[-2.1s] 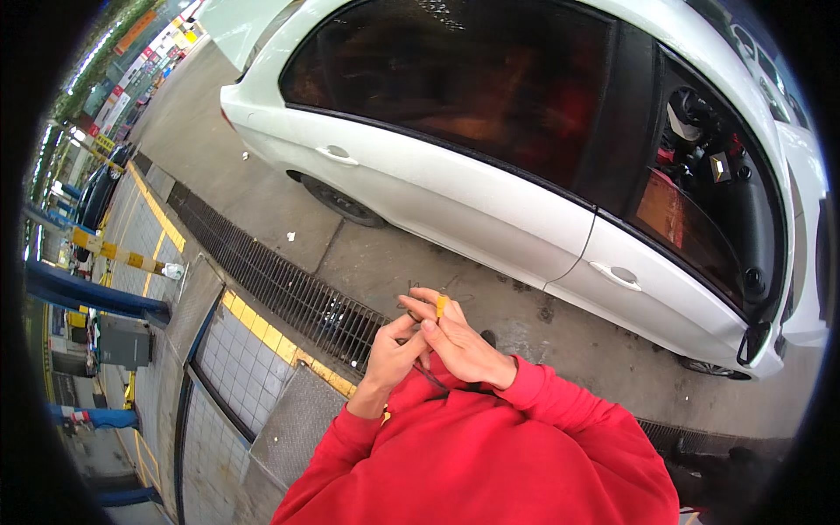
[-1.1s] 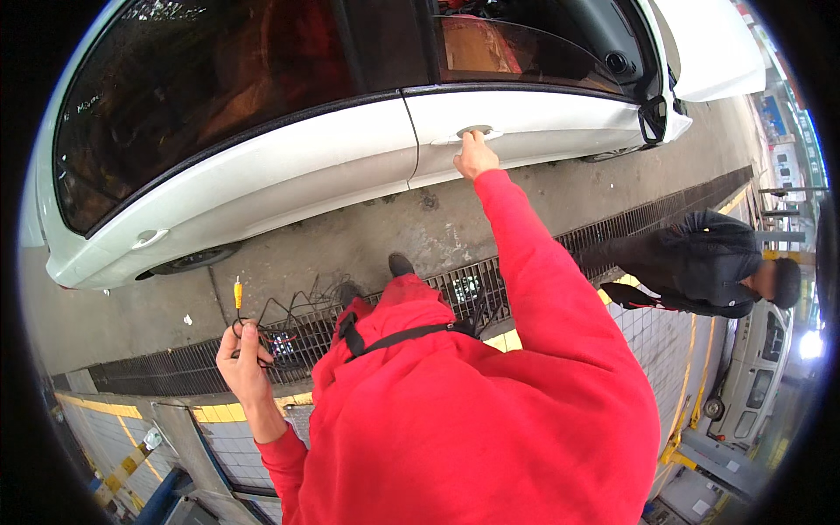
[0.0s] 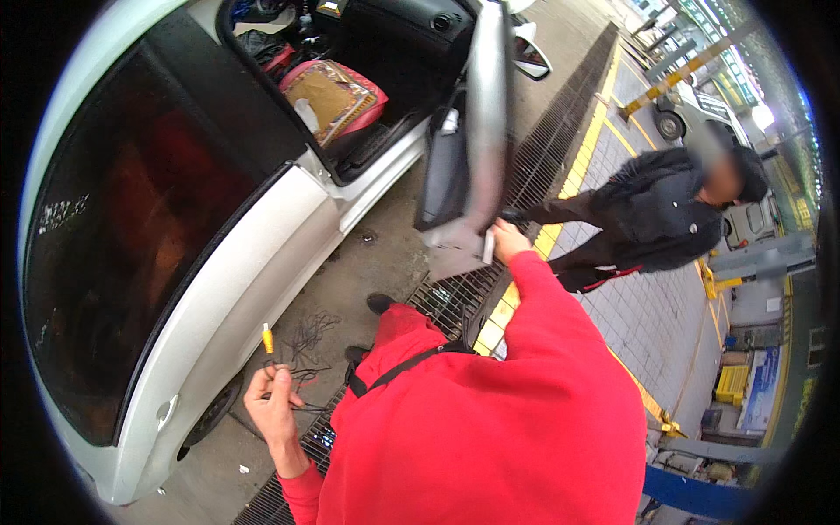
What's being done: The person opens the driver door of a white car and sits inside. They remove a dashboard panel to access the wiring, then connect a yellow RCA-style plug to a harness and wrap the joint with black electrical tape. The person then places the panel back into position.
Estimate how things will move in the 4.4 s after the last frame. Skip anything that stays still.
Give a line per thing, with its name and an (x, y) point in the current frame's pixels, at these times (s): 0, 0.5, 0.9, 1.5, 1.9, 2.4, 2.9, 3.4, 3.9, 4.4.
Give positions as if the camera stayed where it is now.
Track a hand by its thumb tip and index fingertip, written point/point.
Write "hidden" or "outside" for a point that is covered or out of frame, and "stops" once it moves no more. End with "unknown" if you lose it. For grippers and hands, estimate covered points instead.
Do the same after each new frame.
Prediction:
black cable with yellow RCA plug and red lead: (273, 365) (333, 313) (354, 223) (393, 46) (407, 30) (413, 31) (445, 5) (473, 5) outside (458, 1)
white car front door: (472, 151) (546, 168) (566, 182) (565, 190) (553, 172) (554, 160) outside stops
left hand: (281, 369)/(282, 371) (338, 322)/(340, 321) (363, 234)/(363, 236) (397, 52)/(398, 60) (411, 34)/(410, 41) (412, 33)/(419, 40) (447, 7)/(446, 16) (389, 13)/(386, 19) (224, 50)/(211, 54) (206, 91)/(196, 93)
right hand: (497, 240)/(492, 227) (600, 267)/(585, 264) (604, 265)/(601, 264) (617, 264)/(614, 264) (632, 256)/(629, 254) (642, 253)/(635, 249) (508, 81)/(498, 82) (473, 2)/(464, 2) outside outside

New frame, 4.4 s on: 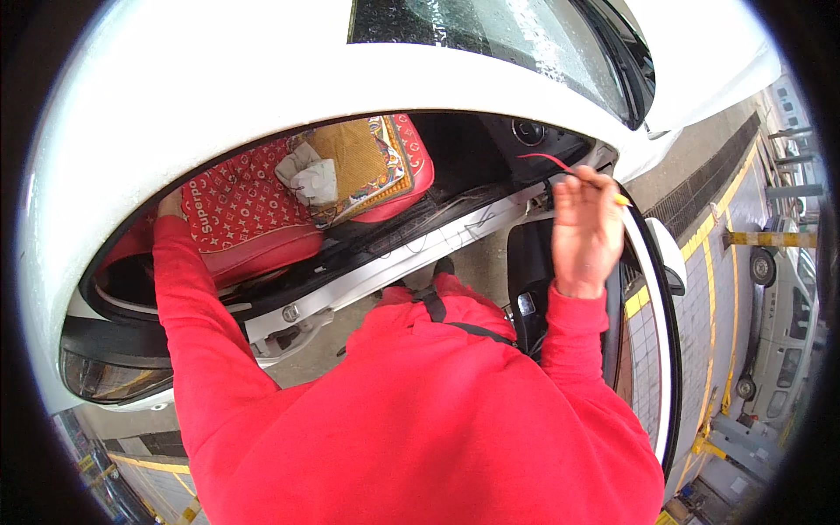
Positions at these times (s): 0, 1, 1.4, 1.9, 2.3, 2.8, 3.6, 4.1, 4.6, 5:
black cable with yellow RCA plug and red lead: (588, 180) (423, 233) (449, 332) (470, 372) (466, 393) (460, 399) (380, 344) (369, 337) (362, 342) (366, 333)
left hand: (194, 150)/(185, 145) (348, 224)/(364, 213) (395, 379)/(407, 380) (398, 490)/(410, 496) (394, 496)/(411, 503) (403, 502)/(417, 509) (385, 521)/(391, 521) (384, 505)/(398, 511) (376, 518)/(380, 512) (378, 508)/(386, 509)
right hand: (618, 193)/(597, 175) (443, 218)/(426, 223) (505, 336)/(501, 346) (518, 409)/(521, 410) (514, 424)/(516, 430) (516, 417)/(497, 431) (502, 441)/(506, 444) (492, 437)/(494, 442) (481, 439)/(483, 448) (492, 413)/(483, 430)

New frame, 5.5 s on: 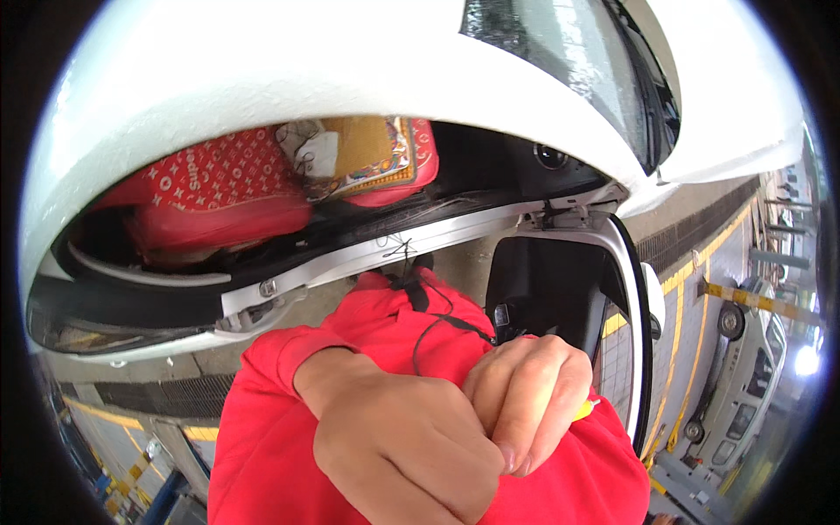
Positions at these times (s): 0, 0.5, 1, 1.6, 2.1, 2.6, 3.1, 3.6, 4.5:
black cable with yellow RCA plug and red lead: (420, 354) (631, 455) (626, 455) (610, 442) (593, 317) (535, 311) (532, 316) (514, 318) (476, 334)
left hand: outside outside outside outside (515, 299)/(521, 304) (520, 255)/(515, 277) (518, 271)/(517, 284) (505, 278)/(509, 270) (482, 283)/(480, 275)
right hand: (525, 463)/(528, 467) (576, 490)/(563, 501) (578, 484)/(557, 496) (550, 480)/(544, 492) (547, 323)/(525, 325) (571, 280)/(610, 256) (550, 287)/(570, 273) (538, 298)/(545, 286) (537, 284)/(529, 263)

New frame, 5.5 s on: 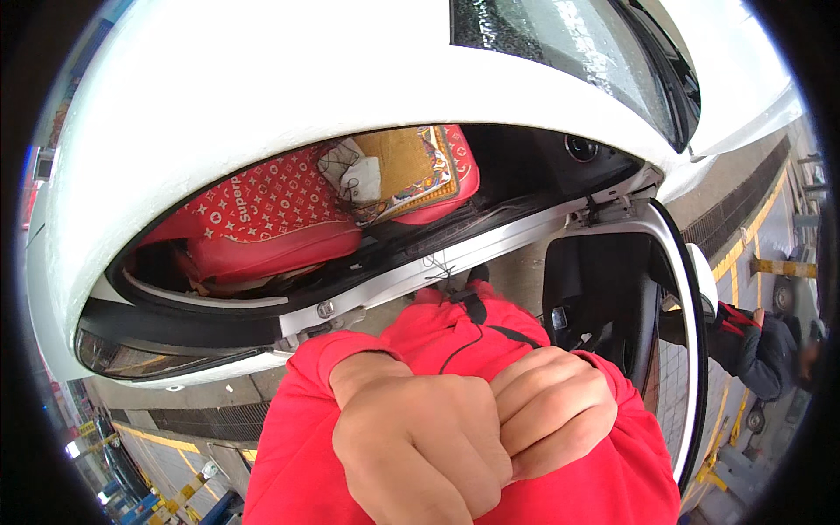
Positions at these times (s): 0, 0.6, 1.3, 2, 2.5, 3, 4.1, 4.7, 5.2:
black cable with yellow RCA plug and red lead: (453, 354) (443, 352) (510, 381) (501, 273) (508, 181) (347, 261) (395, 282) (375, 297) (407, 248)
left hand: outside outside (401, 432)/(416, 406) (423, 234)/(442, 233) (412, 412)/(420, 400) (369, 482)/(361, 471) (388, 294)/(383, 277) (371, 312)/(358, 299) (390, 284)/(376, 269)
right hand: (522, 467)/(506, 469) (519, 460)/(495, 463) (460, 388)/(471, 379) (496, 279)/(505, 261) (504, 182)/(490, 164) (351, 277)/(345, 258) (405, 289)/(398, 276) (387, 295)/(370, 287) (411, 254)/(400, 248)

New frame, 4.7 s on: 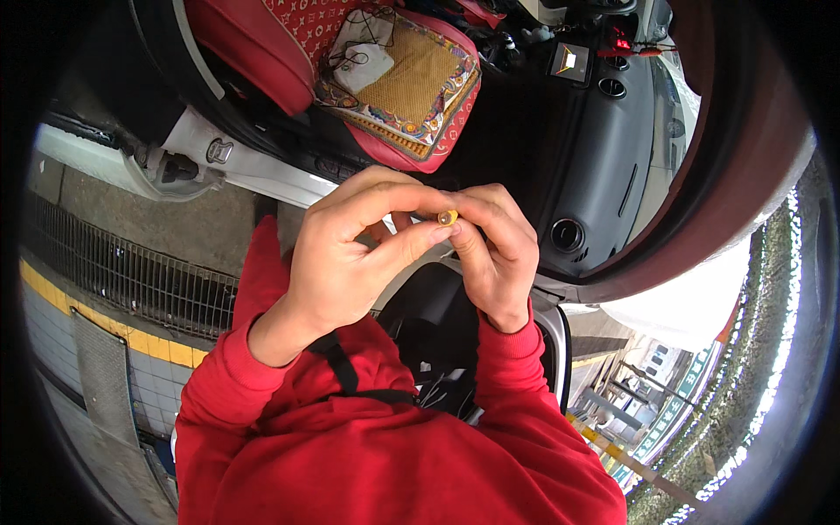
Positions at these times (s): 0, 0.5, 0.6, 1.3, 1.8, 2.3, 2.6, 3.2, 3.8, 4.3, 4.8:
black cable with yellow RCA plug and red lead: (449, 218) (464, 188) (461, 178) (424, 153) (550, 128) (480, 86) (469, 80) (462, 82) (459, 83) hidden hidden
left hand: (433, 231)/(439, 202) (421, 205)/(423, 174) (420, 187)/(421, 159) (408, 148)/(414, 147) (406, 108)/(400, 110) (405, 78)/(398, 75) (400, 83)/(393, 78) (398, 87)/(391, 82) (430, 65)/(421, 69) (552, 52)/(540, 68) (535, 47)/(535, 63)
right hand: (443, 223)/(443, 197) (456, 195)/(460, 181) (451, 184)/(456, 171) (426, 161)/(428, 146) (544, 125)/(553, 122) (478, 80)/(476, 87) (467, 75)/(468, 84) (461, 77)/(462, 85) stops

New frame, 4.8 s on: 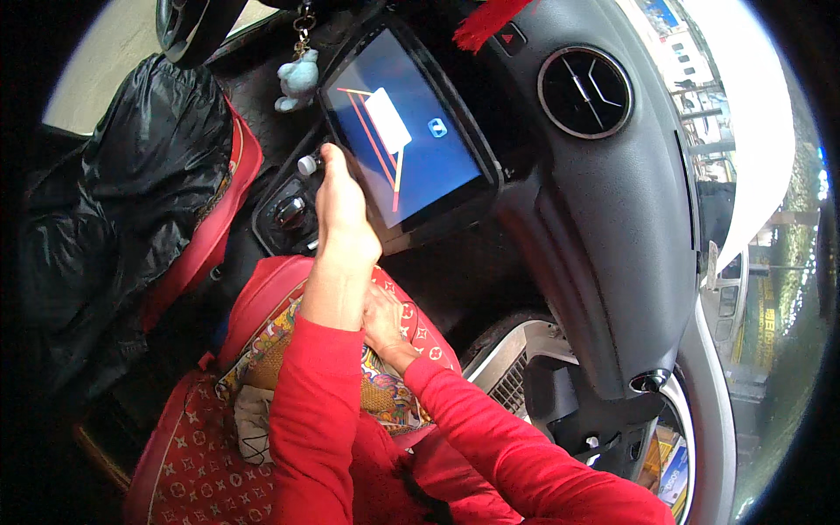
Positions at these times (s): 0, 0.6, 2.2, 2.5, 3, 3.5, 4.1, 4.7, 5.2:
black cable with yellow RCA plug and red lead: hidden (352, 298) (345, 300) (344, 300) (348, 301) (455, 180) (438, 133) (468, 127) (442, 144)
touchscreen dashboard panel: (404, 127) (315, 166) (342, 215) stops
wiring harness with RCA socket: hidden (379, 129) hidden (398, 145) (391, 136) (405, 142) (411, 133) stops
short yellow RCA plug lead: hidden (450, 147) hidden (439, 129) (426, 138) (430, 142) (435, 142) (465, 136) hidden
left hand: (326, 145)/(363, 146) (334, 188)/(344, 187) (433, 142)/(436, 129) (427, 129)/(429, 115) (410, 135)/(404, 106) (409, 148)/(430, 119) (413, 147)/(422, 124) (411, 142)/(418, 124) (406, 144)/(415, 123)
right hand: (345, 297)/(359, 298) (345, 298)/(358, 300) (341, 301)/(354, 300) (340, 303)/(355, 302) (342, 300)/(358, 303) (457, 193)/(461, 158) (442, 150)/(450, 141) (470, 143)/(477, 138) (445, 156)/(459, 145)

